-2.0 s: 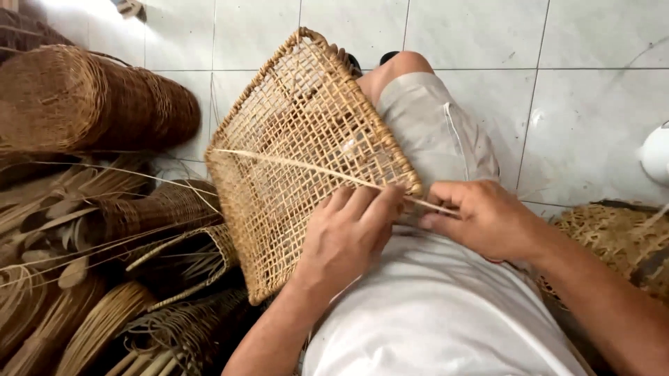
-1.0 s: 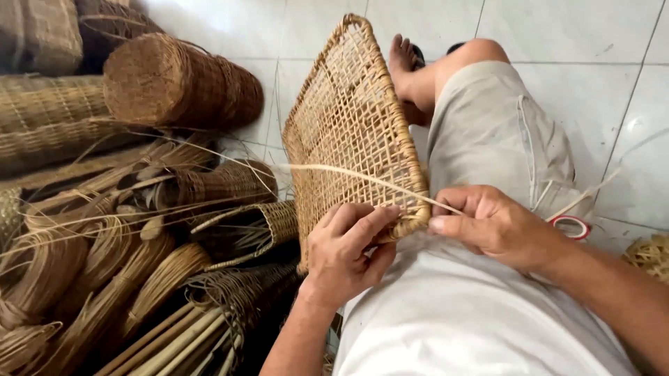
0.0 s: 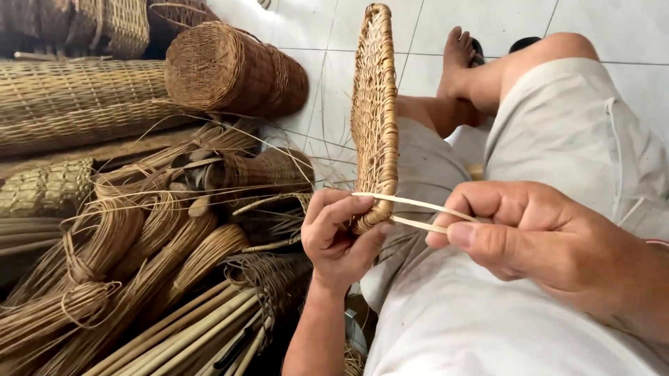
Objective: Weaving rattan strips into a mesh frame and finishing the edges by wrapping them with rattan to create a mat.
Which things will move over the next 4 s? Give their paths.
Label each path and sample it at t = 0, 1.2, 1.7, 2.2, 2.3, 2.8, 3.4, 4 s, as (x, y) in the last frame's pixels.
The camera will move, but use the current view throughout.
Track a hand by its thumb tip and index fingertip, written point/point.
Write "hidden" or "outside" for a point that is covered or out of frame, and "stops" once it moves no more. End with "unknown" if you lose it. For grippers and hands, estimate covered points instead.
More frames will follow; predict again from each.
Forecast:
square woven rattan mat: (374, 117) (388, 149) (389, 147) (388, 148) (384, 148) (380, 152) (383, 146) (419, 146)
long thin rattan strip: (429, 206) (557, 226) (587, 265) (571, 238) (540, 221) (562, 204) (583, 188) outside
left hand: (392, 225)/(365, 199) (466, 257)/(452, 226) (464, 253)/(450, 224) (464, 252)/(451, 227) (459, 242)/(451, 226) (452, 238)/(449, 222) (416, 179)/(420, 164) (505, 198)/(515, 187)
right hand: (460, 232)/(433, 251) (627, 257)/(608, 281) outside (651, 257)/(620, 255) (582, 208)/(569, 211) unknown

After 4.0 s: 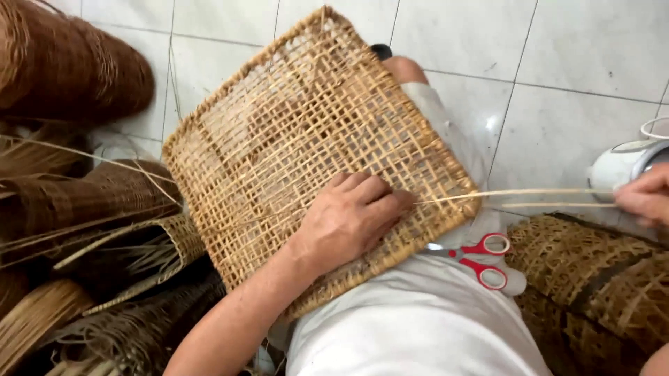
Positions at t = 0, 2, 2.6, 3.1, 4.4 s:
square woven rattan mat: (314, 162) (320, 170) (338, 159) (327, 155) outside
long thin rattan strip: (544, 192) (475, 196) (500, 186) (499, 189) outside
left hand: (404, 211)/(410, 199) (479, 226)/(458, 212) (458, 171)/(454, 155) (450, 130)/(426, 124) unknown
right hand: (620, 195)/(617, 209) (472, 225)/(457, 188) (526, 209)/(513, 213) (515, 208)/(499, 198) outside/(604, 306)

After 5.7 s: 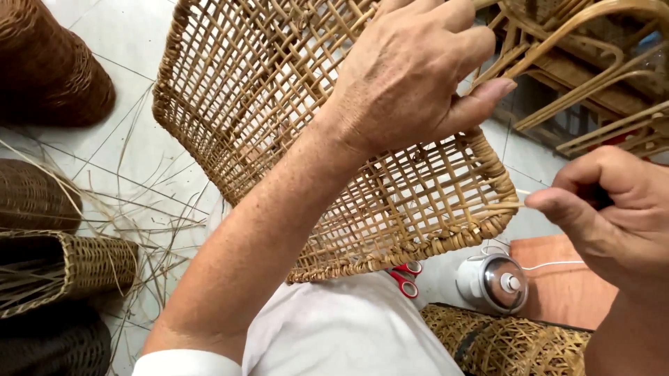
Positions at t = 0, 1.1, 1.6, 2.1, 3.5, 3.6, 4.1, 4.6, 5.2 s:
square woven rattan mat: (319, 120) (324, 122) (372, 151) (377, 144) (283, 175) (287, 169) (293, 172) stops
long thin rattan strip: (520, 198) hidden hidden hidden (387, 244) (389, 244) (443, 249) (439, 234) (435, 229)
left hand: (510, 85)/(460, 70) (521, 109)/(492, 80) (285, 206)/(248, 178) (229, 180)/(230, 181) (343, 216)/(340, 208) (367, 228)/(364, 217) (384, 267)/(383, 269) (385, 278)/(391, 276) (390, 290)/(390, 274)
right hand: (535, 198)/(562, 206) (504, 199)/(480, 207) (508, 189)/(508, 198) (513, 205)/(495, 213) (395, 248)/(398, 258) (400, 250)/(397, 256) (388, 279)/(385, 279) (390, 282)/(394, 284) (385, 280)/(401, 284)

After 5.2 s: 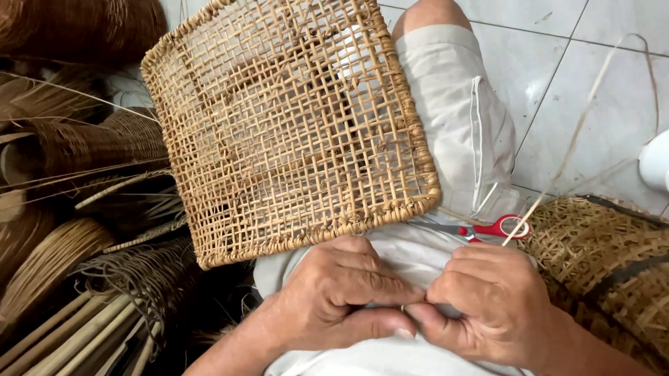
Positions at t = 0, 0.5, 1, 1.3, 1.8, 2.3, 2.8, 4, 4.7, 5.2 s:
long thin rattan strip: (528, 214) (515, 215) (509, 216) (516, 218) (495, 202) (474, 198) (447, 197) (453, 187) (450, 191) (452, 194)
left hand: (407, 334)/(419, 298) (407, 334)/(421, 294) (399, 341)/(408, 287) (396, 336)/(392, 290) (387, 248)/(382, 207) (390, 243)/(383, 210) stops
right hand: (409, 307)/(442, 308) (401, 310)/(442, 303) (414, 301)/(420, 295) (419, 300)/(416, 281) (517, 225)/(512, 202) (500, 202)/(494, 194) (465, 195)/(470, 191) (474, 189)/(477, 183) (472, 194)/(466, 189) (470, 200)/(464, 196)

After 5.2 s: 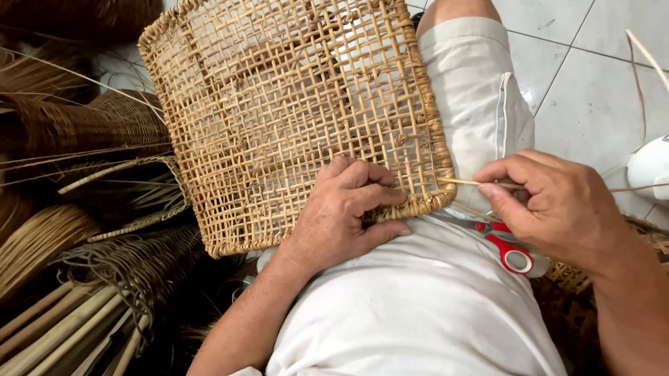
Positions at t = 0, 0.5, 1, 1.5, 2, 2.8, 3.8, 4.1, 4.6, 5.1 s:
long thin rattan strip: (468, 183) (462, 187) (459, 186) (451, 185) (438, 173) (425, 154) (435, 178) (452, 172) (454, 188) (451, 204)
left hand: (411, 231)/(404, 198) (411, 231)/(405, 195) (410, 227)/(403, 181) (425, 182)/(424, 160) (400, 133)/(390, 144) (396, 128)/(386, 125) (390, 193)/(386, 159) stops
right hand: (486, 189)/(480, 185) (479, 192)/(474, 187) (474, 192)/(469, 190) (468, 194)/(467, 187) (463, 183)/(456, 168) (437, 170)/(433, 163) (467, 194)/(457, 171) (477, 192)/(476, 184) (476, 189)/(473, 183) (460, 179)/(481, 198)

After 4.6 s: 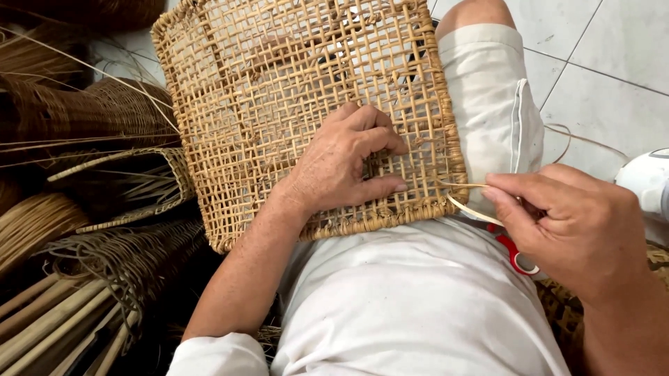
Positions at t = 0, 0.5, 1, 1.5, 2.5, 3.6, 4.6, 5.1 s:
long thin rattan strip: (470, 186) (467, 201) (454, 202) (450, 195) (448, 205) (441, 180) (438, 189) (447, 192)
left hand: (407, 187)/(404, 153) (407, 188)/(405, 154) (408, 189)/(405, 154) (410, 189)/(407, 154) (429, 195)/(427, 167) (397, 145)/(425, 142) (410, 172)/(428, 162) (423, 165)/(441, 164)
right hand: (493, 188)/(490, 181) (478, 177)/(499, 196) (465, 177)/(492, 202) (469, 196)/(483, 224) (464, 204)/(452, 186) (456, 209)/(436, 157) (460, 220)/(444, 206) (486, 229)/(448, 214)

